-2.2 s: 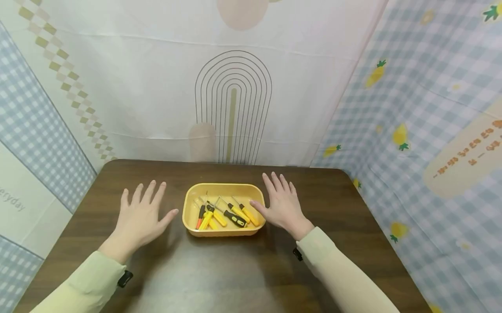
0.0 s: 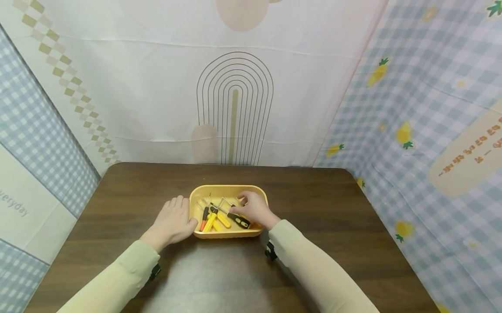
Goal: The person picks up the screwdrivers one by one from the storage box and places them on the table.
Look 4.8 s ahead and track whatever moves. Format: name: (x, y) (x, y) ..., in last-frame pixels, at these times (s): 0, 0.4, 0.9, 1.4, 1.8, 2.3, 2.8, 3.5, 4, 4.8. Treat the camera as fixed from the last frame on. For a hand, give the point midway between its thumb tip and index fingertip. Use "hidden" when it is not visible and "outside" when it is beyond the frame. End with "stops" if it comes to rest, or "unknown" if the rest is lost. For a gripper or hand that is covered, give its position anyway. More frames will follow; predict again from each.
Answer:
yellow screwdriver with black collar: (235, 207) (235, 207) (233, 207) (231, 206) (234, 205) (240, 201) (243, 200) (256, 191) (279, 191) (290, 204)
right hand: (235, 204) (236, 205) (236, 208) (240, 210) (239, 204) (242, 201) (244, 197) (257, 187) (279, 186) (290, 202)

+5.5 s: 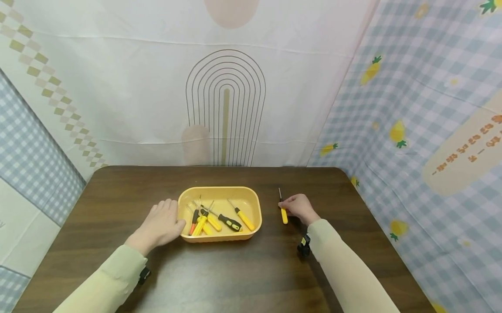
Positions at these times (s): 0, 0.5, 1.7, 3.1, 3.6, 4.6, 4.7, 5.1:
yellow screwdriver with black collar: (242, 216) (242, 216) (242, 216) (242, 216) (242, 216) (234, 221) stops
right hand: (282, 206) (282, 207) (287, 200) (239, 196) (234, 202) (234, 214) stops

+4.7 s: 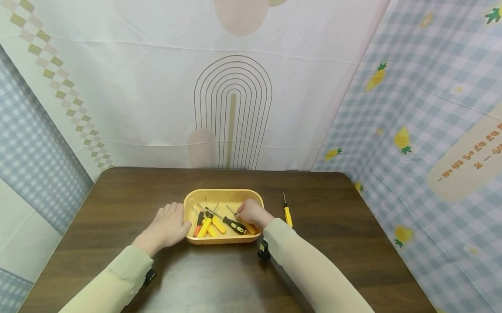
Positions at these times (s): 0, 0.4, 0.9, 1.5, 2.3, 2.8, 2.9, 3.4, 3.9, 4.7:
yellow screwdriver with black collar: (244, 222) (243, 221) (241, 218) (238, 215) (249, 201) (268, 198) (271, 198) (287, 203) (295, 208) (295, 213)
right hand: (238, 216) (242, 217) (245, 219) (243, 217) (249, 197) (268, 194) (271, 194) (288, 198) (296, 205) (295, 212)

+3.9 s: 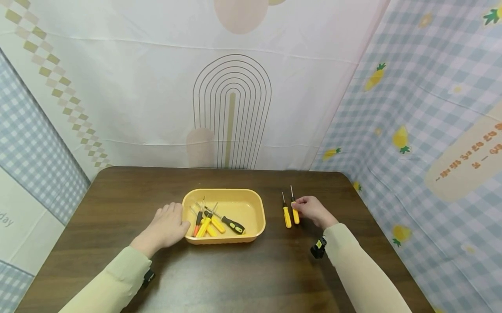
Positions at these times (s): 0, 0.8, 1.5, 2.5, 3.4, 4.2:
right hand: (295, 204) (294, 211) (293, 209) (293, 207) (272, 188) (236, 199)

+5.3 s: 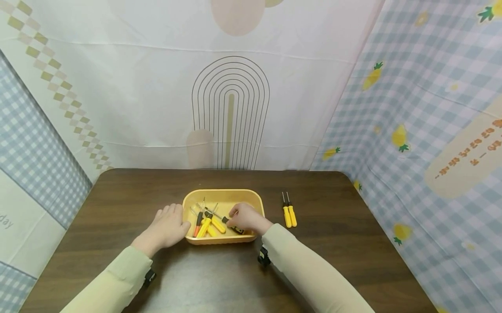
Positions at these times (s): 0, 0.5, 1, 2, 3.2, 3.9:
black screwdriver with yellow markings: (229, 223) (229, 222) (235, 217) (257, 201) (299, 204) (298, 211)
right hand: (230, 220) (231, 221) (241, 219) (257, 200) (299, 200) (300, 210)

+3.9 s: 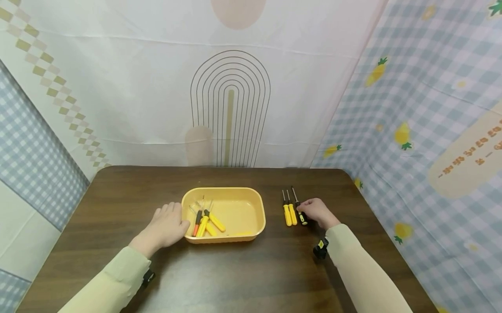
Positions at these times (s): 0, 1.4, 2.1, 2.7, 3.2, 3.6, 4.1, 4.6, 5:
right hand: (300, 209) (300, 210) (300, 210) (302, 208) (304, 195) (288, 189) (265, 187) (239, 196) (217, 212)

